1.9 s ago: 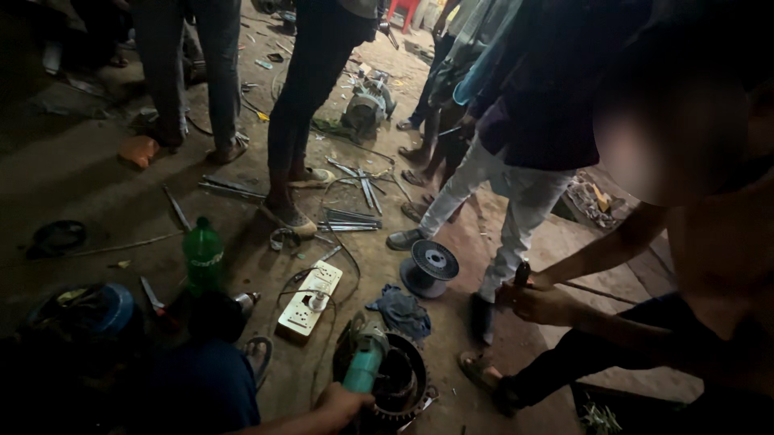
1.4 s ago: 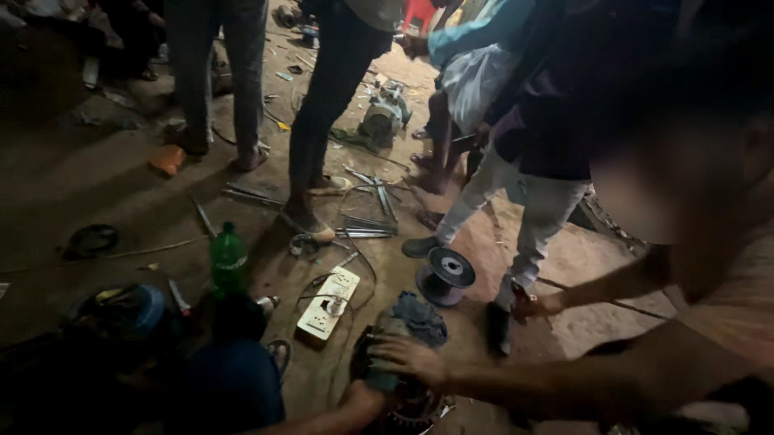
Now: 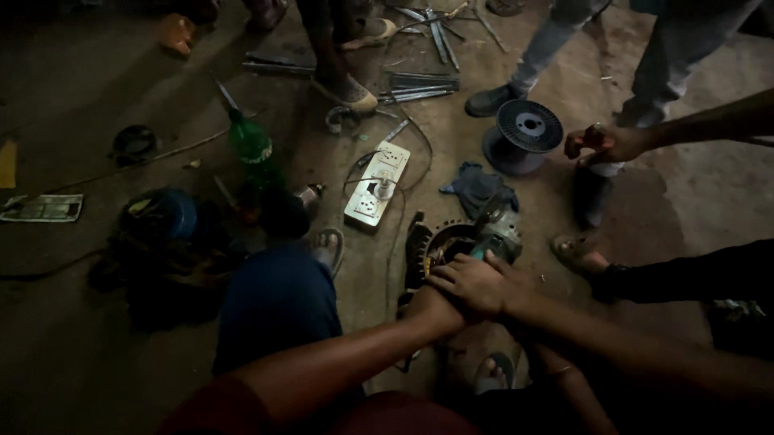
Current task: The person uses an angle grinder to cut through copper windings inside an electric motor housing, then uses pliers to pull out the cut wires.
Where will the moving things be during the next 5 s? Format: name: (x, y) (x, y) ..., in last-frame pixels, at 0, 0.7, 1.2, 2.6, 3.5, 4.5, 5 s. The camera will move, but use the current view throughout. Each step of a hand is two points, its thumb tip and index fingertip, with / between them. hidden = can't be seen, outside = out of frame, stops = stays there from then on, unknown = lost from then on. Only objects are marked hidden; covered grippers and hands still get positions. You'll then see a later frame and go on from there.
teal angle grinder: (492, 243) (480, 264) (480, 266) (478, 282) (501, 288) (485, 268) (453, 324)
red-handled pliers: (593, 138) (593, 138) (593, 138) (593, 138) (593, 138) (655, 244) (411, 220)
left hand: (481, 317)/(466, 299) (475, 318)/(451, 295) (478, 320)/(453, 298) (479, 336)/(456, 306) (480, 353)/(466, 316) (604, 226)/(602, 247) (377, 194)/(400, 199)
right hand: (449, 282)/(443, 258) (493, 262)/(475, 266) (496, 262)/(474, 267) (496, 267)/(476, 274) (470, 312)/(461, 301) (452, 293)/(437, 296) (460, 299)/(447, 299)

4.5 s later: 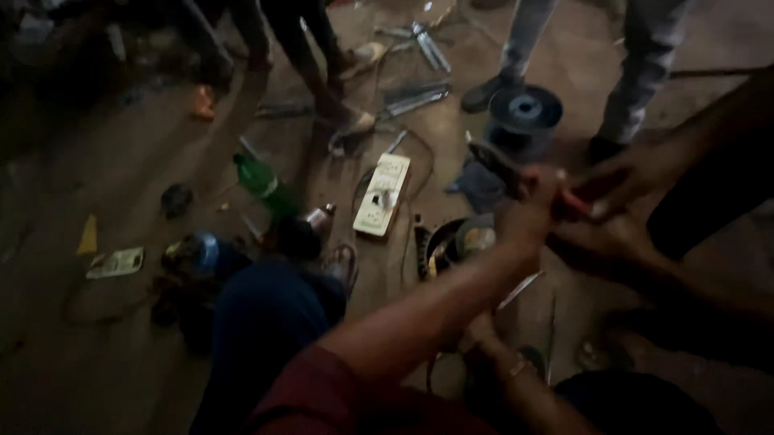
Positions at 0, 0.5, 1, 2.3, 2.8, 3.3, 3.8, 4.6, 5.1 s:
teal angle grinder: (478, 248) (454, 309) (455, 271) (472, 271) (479, 270) (478, 267) (479, 287) (496, 275) (496, 279)
red-handled pliers: (522, 179) (295, 212) (333, 336) (371, 340) (374, 338) (360, 310) (367, 251) (431, 298) (442, 288)
left hand: (551, 174)/(563, 196) (304, 202)/(331, 201) (377, 304)/(389, 312) (411, 311)/(429, 333) (407, 316)/(433, 329) (406, 306)/(409, 320) (400, 269)/(398, 278) (486, 323)/(480, 302) (490, 320)/(479, 297)
right hand: (449, 279)/(438, 285) (455, 283)/(444, 285) (445, 290)/(437, 297) (458, 286)/(454, 289) (466, 284)/(461, 286) (462, 300)/(460, 290) (462, 302)/(456, 306) (486, 278)/(483, 275) (507, 272)/(499, 269)

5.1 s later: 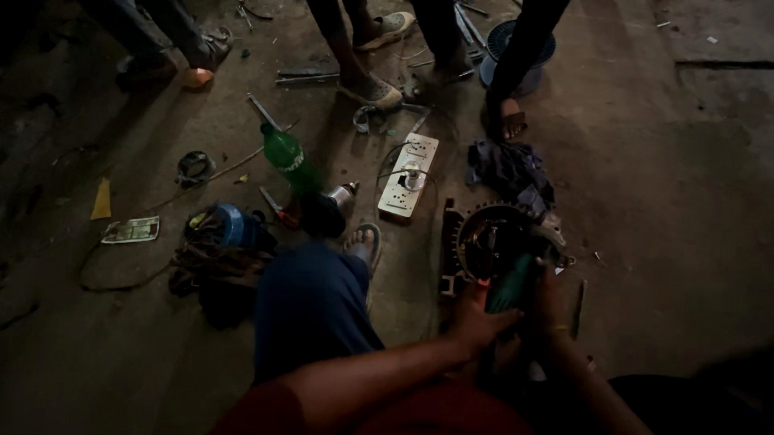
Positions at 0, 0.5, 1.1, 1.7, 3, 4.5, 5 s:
teal angle grinder: (525, 272) (529, 275) (528, 269) (533, 264) (540, 269) (535, 242) (526, 251)
red-handled pliers: (484, 280) (489, 283) (491, 279) (492, 274) (504, 289) (528, 265) (520, 271)
left hand: (519, 314)/(507, 289) (517, 316)/(511, 288) (524, 311)/(506, 282) (524, 309)/(508, 277) (521, 322)/(497, 293) (516, 280)/(514, 247) (516, 291)/(511, 268)
right hand: (536, 265)/(526, 261) (548, 258)/(520, 259) (548, 255)/(523, 260) (532, 259)/(510, 261) (531, 269)/(522, 268) (520, 279)/(512, 277) (516, 268)/(511, 263)

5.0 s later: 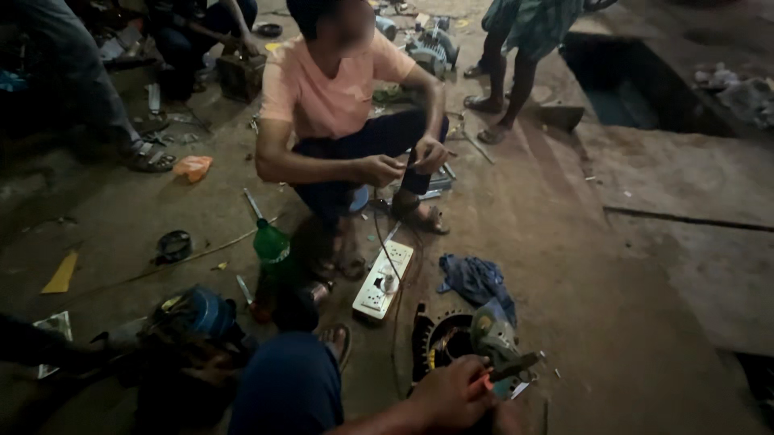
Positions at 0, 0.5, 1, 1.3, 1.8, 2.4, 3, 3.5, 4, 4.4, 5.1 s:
teal angle grinder: (498, 356) (494, 368) (492, 366) (490, 364) (489, 377) (499, 378) (492, 380) (496, 377) stops
red-handled pliers: (496, 377) (495, 381) (492, 378) (486, 373) (462, 363) (467, 364) (435, 320) (453, 323) (456, 327) (456, 329) (459, 345)
left hand: (493, 398)/(487, 373) (490, 413)/(479, 383) (489, 411)/(479, 380) (485, 404)/(475, 378) (472, 382)/(459, 370) (478, 384)/(464, 379) (454, 337)/(449, 331) (468, 347)/(465, 348) (471, 350)/(469, 355) (471, 354)/(468, 365) (475, 371)/(473, 360)
right hand: (489, 374)/(484, 368) (479, 373)/(480, 364) (477, 376)/(479, 368) (476, 376)/(481, 369) (473, 382)/(476, 387) (485, 382)/(477, 386) (474, 389)/(472, 394) (477, 384)/(473, 387) stops

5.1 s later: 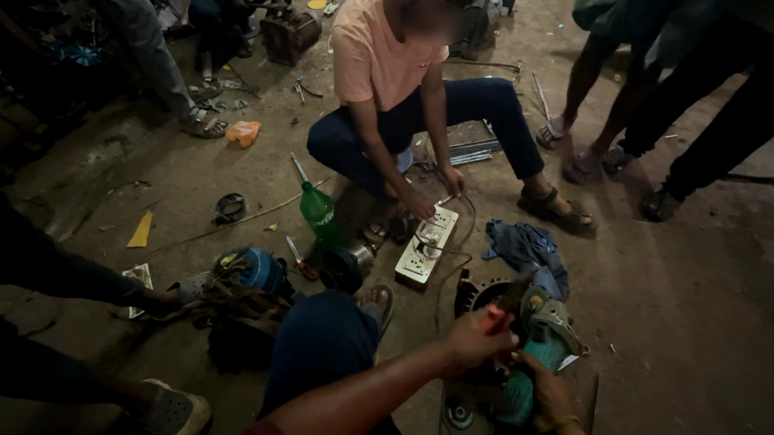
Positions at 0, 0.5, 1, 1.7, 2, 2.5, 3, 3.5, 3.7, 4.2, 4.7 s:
teal angle grinder: (543, 350) (544, 345) (542, 345) (543, 347) (537, 351) (532, 351) (530, 352) (559, 343) (565, 339) (588, 300) (594, 323)
red-handled pliers: (499, 314) (519, 342) (511, 336) (515, 329) (515, 331) (501, 331) (496, 330) (484, 307) (471, 283) (466, 277) (472, 284)
left hand: (515, 341)/(514, 330) (526, 370)/(527, 359) (526, 357)/(522, 350) (526, 350)/(513, 332) (525, 348)/(512, 330) (518, 345)/(506, 340) (517, 344)/(506, 335) (497, 324)/(488, 318) (475, 297)/(464, 285) (462, 285)/(454, 276) (472, 298)/(474, 301)
right hand: (523, 352)/(514, 358) (524, 355)/(515, 354) (528, 354)/(514, 353) (522, 364)/(520, 358) (513, 368)/(515, 365) (507, 368)/(513, 372) (505, 373)/(513, 375) (530, 361)/(545, 359) (534, 354)/(538, 357) (551, 327)/(573, 321) (564, 348)/(569, 341)

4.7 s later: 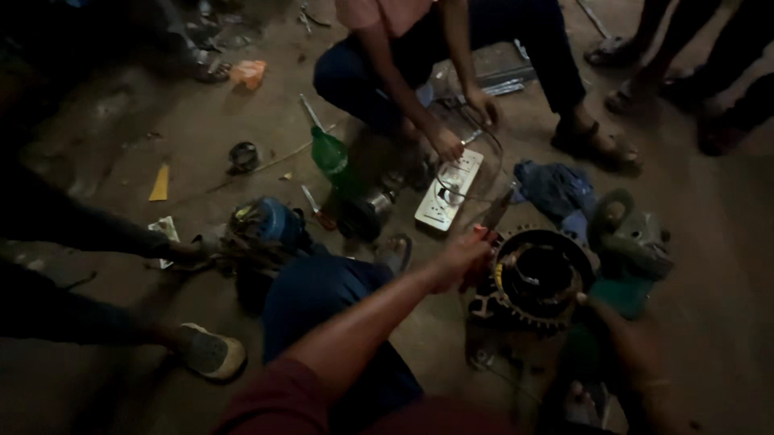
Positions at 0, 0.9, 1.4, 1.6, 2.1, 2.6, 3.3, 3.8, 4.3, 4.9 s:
teal angle grinder: (624, 273) (629, 260) (620, 249) (611, 247) (606, 248) stops
left hand: (485, 245)/(487, 248) (500, 260)/(500, 250) (485, 244)/(485, 223) (486, 242)/(483, 224) (485, 243)/(479, 232) stops
right hand: (586, 301)/(593, 292) (583, 303)/(587, 285) (581, 295)/(617, 285) (578, 296)/(615, 284) (577, 299)/(605, 291) (577, 298)/(608, 290) (574, 296)/(602, 287) (577, 297)/(612, 288) stops

